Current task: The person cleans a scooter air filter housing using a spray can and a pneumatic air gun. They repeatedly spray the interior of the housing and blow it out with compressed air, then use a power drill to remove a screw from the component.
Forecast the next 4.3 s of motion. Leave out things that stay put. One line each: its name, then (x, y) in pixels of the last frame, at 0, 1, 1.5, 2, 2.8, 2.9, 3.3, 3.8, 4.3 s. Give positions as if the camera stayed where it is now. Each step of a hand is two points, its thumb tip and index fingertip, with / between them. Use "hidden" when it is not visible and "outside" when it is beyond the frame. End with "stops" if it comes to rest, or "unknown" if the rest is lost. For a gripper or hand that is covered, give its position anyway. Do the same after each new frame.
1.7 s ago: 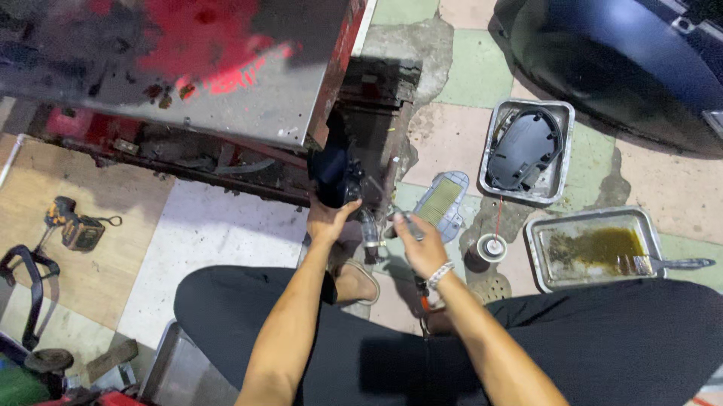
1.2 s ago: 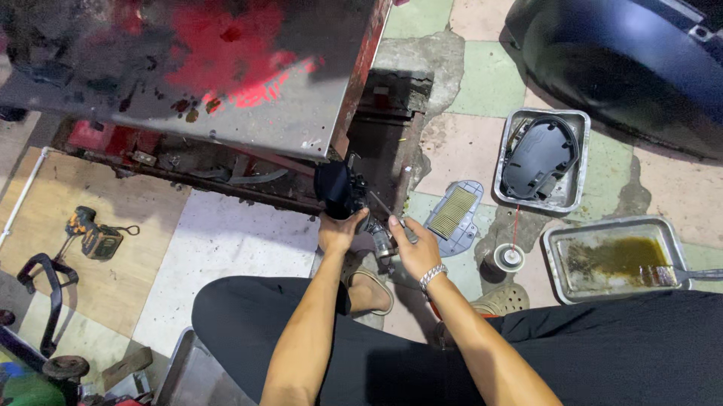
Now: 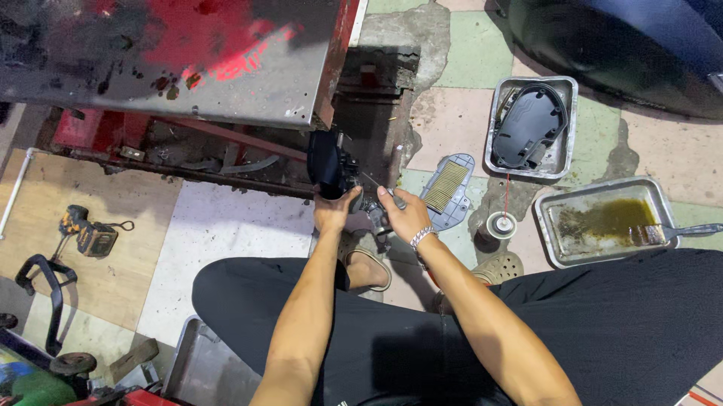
black air filter housing with intake pipe: (333, 167) hidden hidden hidden (376, 166) (373, 167) (374, 167) (376, 170) (363, 160)
metal air blow gun with orange hose: (392, 196) hidden hidden hidden (411, 214) (409, 215) (409, 216) (409, 217) (412, 210)
right hand: (379, 189)/(392, 192) (446, 189)/(454, 188) unknown

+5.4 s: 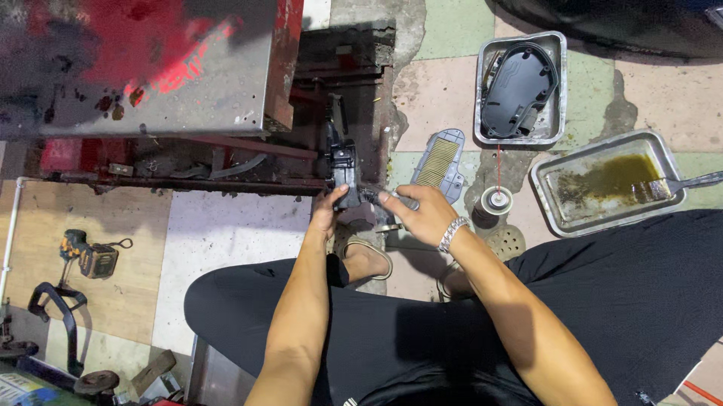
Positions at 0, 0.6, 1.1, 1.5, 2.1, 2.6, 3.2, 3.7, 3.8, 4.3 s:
black air filter housing with intake pipe: (342, 164) (352, 162) (347, 161) (351, 161) (363, 162) (363, 164) (351, 161) (350, 158) (349, 158) (366, 150)
metal air blow gun with orange hose: (399, 200) (408, 177) (410, 175) (410, 196) (395, 189) (401, 191) (404, 189) (415, 180) (413, 188) (425, 247)
left hand: (344, 188)/(343, 181) (354, 195)/(347, 176) (351, 194)/(344, 176) (353, 195)/(345, 177) (364, 201)/(354, 176) (363, 200)/(355, 178) (355, 194)/(343, 175) (354, 192)/(345, 175) (355, 189)/(346, 173) (370, 186)/(357, 168)
right hand: (383, 197)/(397, 195) (389, 172)/(400, 187) (394, 169)/(406, 175) (396, 193)/(403, 199) (380, 185)/(394, 191) (386, 189)/(400, 193) (389, 184)/(402, 191) (397, 188)/(418, 183) (403, 199)/(420, 186) (449, 236)/(483, 228)

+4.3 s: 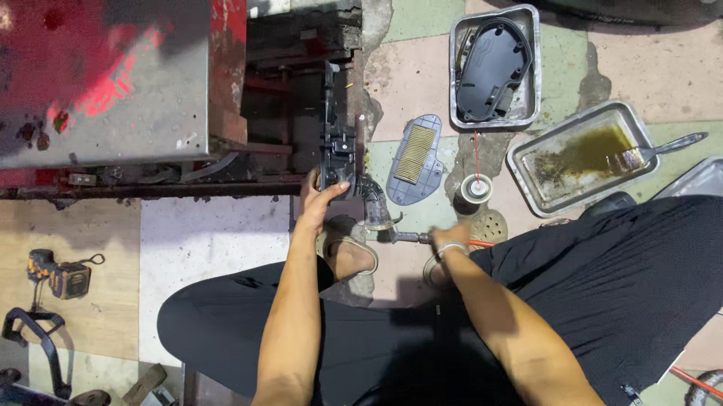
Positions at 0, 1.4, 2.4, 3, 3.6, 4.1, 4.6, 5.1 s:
black air filter housing with intake pipe: (338, 147) (302, 157) (298, 162) (293, 150) (305, 148) (310, 145) stops
red spray can with straw: (473, 193) (361, 235) (355, 235) (395, 210) (414, 218) (425, 222) stops
grey air filter with yellow pleats: (416, 158) (416, 158) (416, 158) (416, 158) (416, 158) (416, 158) (402, 146) (414, 136)
left hand: (346, 186)/(331, 165) (321, 189)/(307, 174) (315, 186)/(301, 170) (315, 176)/(299, 171) (324, 172)/(307, 164) (328, 172)/(311, 164) stops
right hand: (431, 225)/(465, 214) (338, 217)/(344, 167) (330, 219)/(332, 172) (393, 223)/(397, 189) (421, 230)/(423, 203) (444, 180)/(451, 177) (412, 172)/(440, 159) (432, 158)/(448, 147)

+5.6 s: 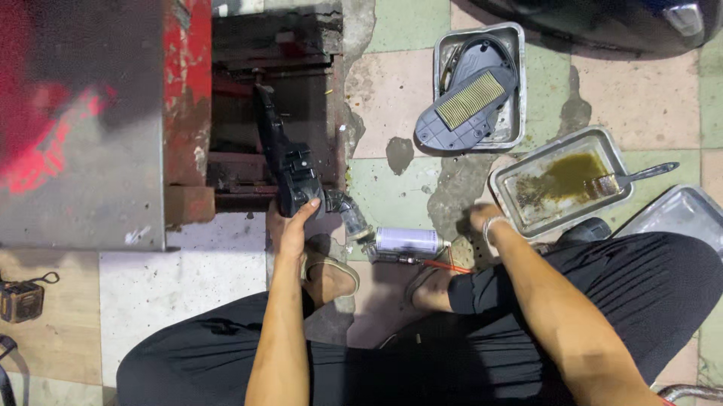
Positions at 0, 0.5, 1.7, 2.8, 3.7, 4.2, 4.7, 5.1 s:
black air filter housing with intake pipe: (293, 167) (292, 179) (287, 186) (284, 189) (289, 187) (294, 185) (296, 185) (302, 184)
red spray can with straw: (408, 242) (407, 239) (425, 205) (385, 314) (370, 315) (373, 305) (370, 296) (371, 292)
left hand: (315, 200)/(296, 186) (314, 214)/(295, 194) (299, 218)/(293, 203) (302, 217)/(286, 200) (308, 221)/(294, 201) (311, 222)/(301, 205) (314, 223)/(298, 202) (320, 217)/(319, 208)
right hand: (462, 215)/(466, 204) (440, 251)/(422, 227) (415, 198)/(443, 159) (358, 301)/(360, 252) (345, 307)/(347, 265) (347, 298)/(352, 254) (343, 289)/(349, 246) (347, 283)/(348, 239)

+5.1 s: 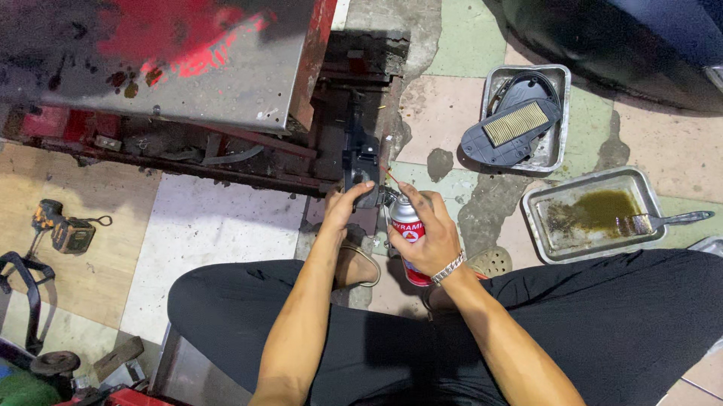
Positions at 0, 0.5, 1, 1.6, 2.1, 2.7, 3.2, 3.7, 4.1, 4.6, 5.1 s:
black air filter housing with intake pipe: (360, 156) (358, 163) (360, 166) (361, 180) (361, 179) (361, 178) (359, 175) (361, 161) (363, 161) stops
red spray can with straw: (411, 239) (401, 225) (404, 224) (399, 235) (399, 236) (398, 235) (398, 234) (412, 238) (411, 236) (418, 232) (428, 228)
left hand: (370, 186)/(369, 182) (374, 190)/(371, 188) (376, 197)/(365, 195) (372, 200)/(363, 208) (373, 200)/(365, 208) (373, 200)/(364, 208) (372, 199)/(358, 206) (371, 204)/(359, 194) (374, 206)/(357, 190) stops
right hand: (392, 228)/(403, 182) (389, 236)/(385, 197) (392, 236)/(386, 196) (387, 253)/(376, 213) (386, 254)/(376, 215) (388, 253)/(377, 214) (388, 251)/(378, 212) (393, 240)/(396, 198) (393, 233)/(399, 191) (398, 223)/(408, 180) (408, 217)/(422, 175)

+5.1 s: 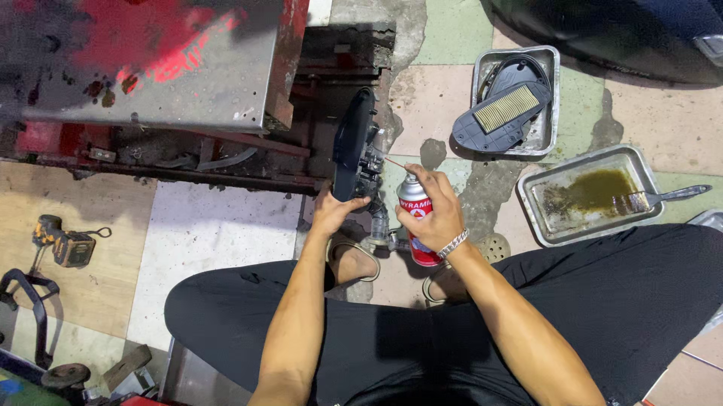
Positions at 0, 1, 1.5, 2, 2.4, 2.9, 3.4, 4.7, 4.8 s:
black air filter housing with intake pipe: (357, 155) (347, 154) (322, 153) (331, 169) (331, 172) (348, 169) stops
metal air blow gun with orange hose: hidden (404, 243) (404, 243) (401, 229) (390, 208) (384, 216) stops
red spray can with straw: (419, 219) (453, 196) (461, 205) stops
left hand: (369, 202)/(349, 180) (364, 190)/(332, 176) (355, 189)/(351, 193) (344, 184)/(339, 194) (344, 183)/(338, 195) (364, 185)/(365, 193) stops
right hand: (398, 209)/(409, 165) (438, 201)/(463, 176) (426, 226)/(438, 199) (411, 246)/(414, 216) (393, 215)/(390, 190) (374, 222)/(387, 208) (375, 220)/(388, 215) (383, 223)/(389, 212) (384, 224)/(390, 213)

